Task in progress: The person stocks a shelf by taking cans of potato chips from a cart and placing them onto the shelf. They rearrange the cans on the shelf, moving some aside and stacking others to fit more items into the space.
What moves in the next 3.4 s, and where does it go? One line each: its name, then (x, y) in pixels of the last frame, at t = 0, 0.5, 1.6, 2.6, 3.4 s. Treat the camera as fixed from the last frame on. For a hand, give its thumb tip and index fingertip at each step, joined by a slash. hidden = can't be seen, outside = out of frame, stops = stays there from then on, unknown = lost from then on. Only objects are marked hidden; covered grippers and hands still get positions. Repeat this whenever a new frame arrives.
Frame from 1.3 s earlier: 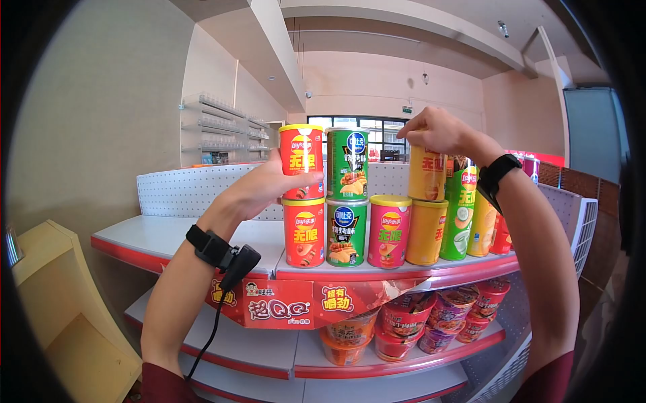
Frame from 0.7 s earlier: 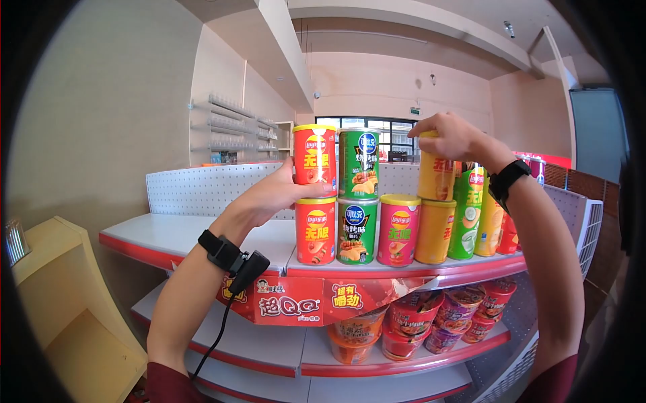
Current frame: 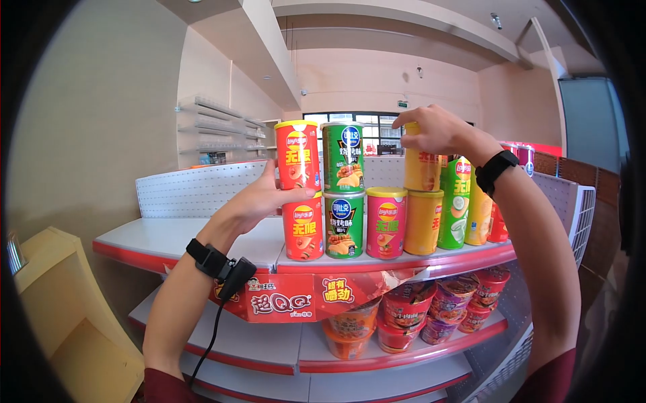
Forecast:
left hand: (315, 191)/(292, 165) (313, 192)/(295, 169) outside outside outside/(487, 396)
right hand: (410, 139)/(403, 127) (408, 145)/(401, 132) outside unknown

